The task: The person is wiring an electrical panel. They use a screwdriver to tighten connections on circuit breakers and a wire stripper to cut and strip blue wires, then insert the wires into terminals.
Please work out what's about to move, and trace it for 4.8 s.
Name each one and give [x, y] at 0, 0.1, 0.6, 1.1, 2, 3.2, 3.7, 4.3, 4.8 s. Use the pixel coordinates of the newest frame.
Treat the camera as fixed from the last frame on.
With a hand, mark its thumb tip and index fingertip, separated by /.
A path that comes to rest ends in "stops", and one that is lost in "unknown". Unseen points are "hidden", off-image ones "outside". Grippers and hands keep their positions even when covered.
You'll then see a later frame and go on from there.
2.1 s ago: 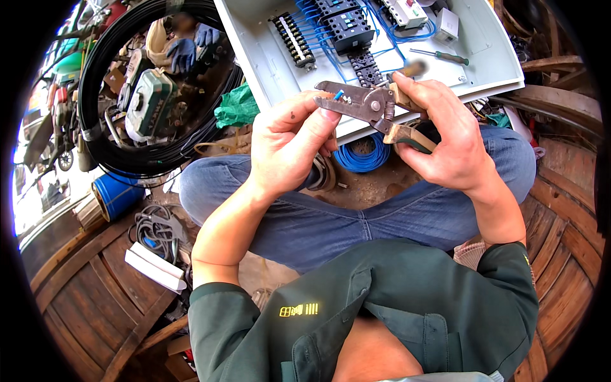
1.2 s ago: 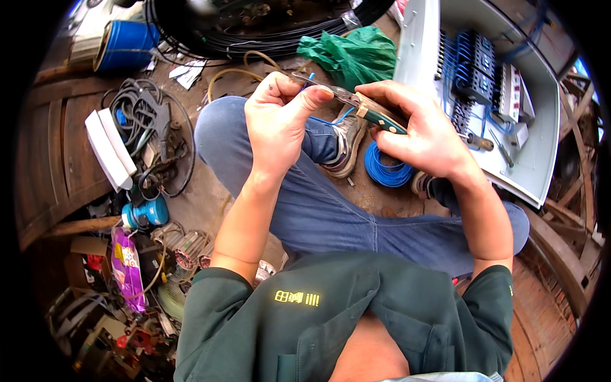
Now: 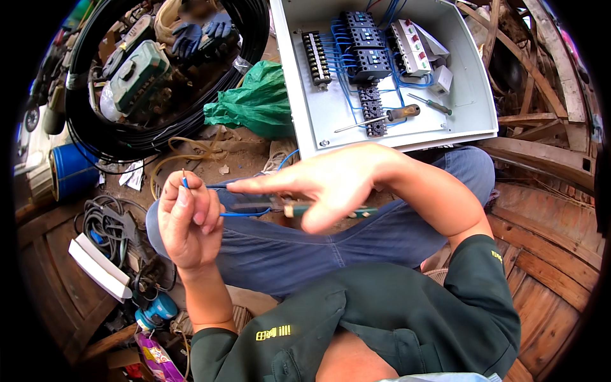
wire stripper with green and tan handles: [286, 207] [314, 218] [435, 103] [422, 105] stops
long blue wire: [243, 214] [240, 207] [271, 143] [358, 89] [430, 94] [422, 91] [425, 84] [424, 76] [422, 78]
left hand: [177, 188]/[190, 176] [165, 178]/[182, 168] [269, 174]/[268, 156] [281, 84]/[279, 99] [330, 5]/[320, 8] [320, 16]/[316, 15] [331, 12]/[323, 13] [334, 13]/[323, 17] [326, 20]/[324, 25]
right hand: [310, 223]/[243, 183] [339, 231]/[273, 191] [448, 116]/[434, 104] [393, 151]/[368, 117] [398, 8]/[398, 14] outside outside outside outside

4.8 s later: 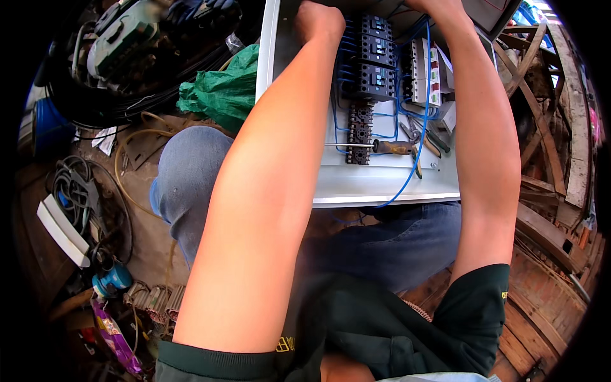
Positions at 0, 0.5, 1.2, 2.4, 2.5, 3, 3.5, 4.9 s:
long blue wire: [427, 110] [427, 106] [412, 107] [427, 106] [426, 103] [395, 98] [387, 96] [382, 96]
left hand: [337, 16]/[333, 20] [335, 64]/[331, 61] [336, 20]/[334, 16] [360, 14]/[350, 14] [359, 11]/[350, 9] [358, 12]/[355, 10] [360, 15]/[354, 17] [353, 22]/[357, 21]
right hand: outside outside outside outside outside [374, 4]/outside outside outside/[380, 1]

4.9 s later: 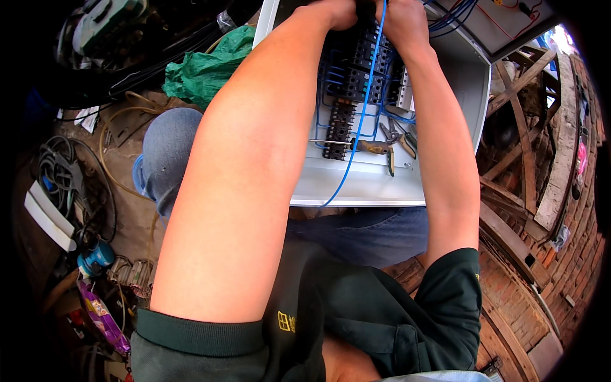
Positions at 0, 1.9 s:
long blue wire: [368, 95] [337, 90]
left hand: [352, 18]/[357, 17] [328, 46]/[325, 52]
right hand: outside/[386, 3] outside/[367, 2]

